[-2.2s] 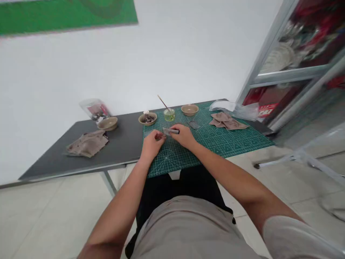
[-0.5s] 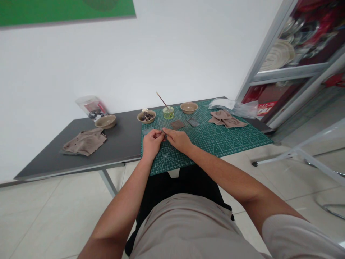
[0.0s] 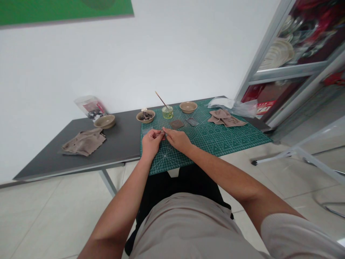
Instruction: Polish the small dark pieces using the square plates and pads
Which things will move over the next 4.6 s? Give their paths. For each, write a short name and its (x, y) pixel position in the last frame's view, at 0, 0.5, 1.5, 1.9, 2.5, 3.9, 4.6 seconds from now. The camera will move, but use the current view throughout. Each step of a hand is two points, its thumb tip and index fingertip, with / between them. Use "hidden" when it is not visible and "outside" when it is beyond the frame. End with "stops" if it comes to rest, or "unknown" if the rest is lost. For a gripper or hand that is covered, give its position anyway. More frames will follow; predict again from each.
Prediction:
light gray polishing square: (164, 134) (164, 133) (169, 129) (164, 133) (165, 133) (164, 133) (170, 130)
right hand: (168, 136)/(161, 129) (168, 136)/(161, 127) (171, 130)/(166, 123) (167, 136)/(159, 130) (167, 135)/(161, 129) (168, 137)/(159, 130) (171, 130)/(165, 126)

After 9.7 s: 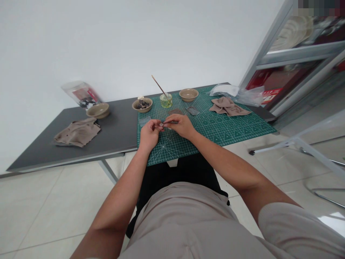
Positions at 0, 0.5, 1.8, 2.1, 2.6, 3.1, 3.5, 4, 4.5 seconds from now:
left hand: (161, 128)/(161, 124) (160, 127)/(161, 123) (161, 128)/(161, 124) (161, 127)/(160, 124) (160, 125)/(159, 122) (158, 124)/(154, 119) (162, 124)/(158, 121) (164, 128)/(163, 124) (166, 130)/(166, 128)
right hand: (164, 125)/(163, 124) (165, 124)/(163, 123) (165, 123)/(162, 123) (165, 124)/(162, 124) (166, 124)/(164, 122) (167, 123)/(167, 116) (167, 125)/(166, 116) (163, 125)/(164, 123) (168, 127)/(168, 128)

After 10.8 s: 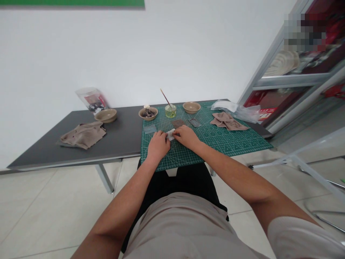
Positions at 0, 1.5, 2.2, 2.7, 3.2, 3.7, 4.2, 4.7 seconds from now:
light gray polishing square: (170, 135) (171, 134) (170, 134) (172, 133) (170, 135) (172, 126) (166, 124) (165, 124)
left hand: (167, 138)/(168, 137) (167, 139)/(168, 137) (167, 138)/(169, 135) (169, 138)/(168, 137) (158, 130)/(159, 131) (156, 129)/(157, 132) (159, 130)/(158, 134) (157, 134)/(155, 131)
right hand: (174, 135)/(174, 137) (173, 138)/(173, 138) (172, 136)/(171, 137) (172, 138)/(170, 132) (169, 140)/(169, 128) (172, 127)/(173, 124) (168, 124)/(169, 126) (160, 130)/(163, 125)

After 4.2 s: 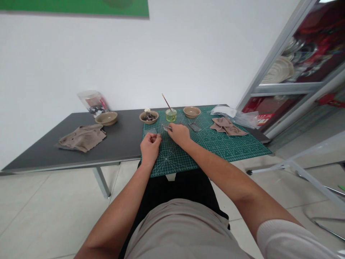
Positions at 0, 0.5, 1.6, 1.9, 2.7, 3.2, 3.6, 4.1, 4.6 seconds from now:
small dark piece: (157, 137) (155, 135) (146, 133) (145, 134) (156, 136) (159, 136) (162, 138) stops
blue-gray polishing square: (151, 131) (151, 131) (152, 135) (155, 141) (168, 147) (173, 138) stops
left hand: (160, 134)/(159, 138) (158, 138)/(156, 135) (149, 132)/(146, 130) (148, 132)/(146, 132) (160, 135)/(156, 135) (163, 135)/(161, 135) (164, 141)/(165, 137) (165, 142)/(165, 141) (164, 140)/(164, 142)
right hand: (169, 128)/(170, 130) (161, 134)/(164, 129) (151, 138)/(152, 135) (152, 145)/(156, 141) (165, 152)/(167, 143) (171, 142)/(171, 140) (167, 140)/(170, 137) (164, 137)/(168, 134) (162, 137)/(167, 134)

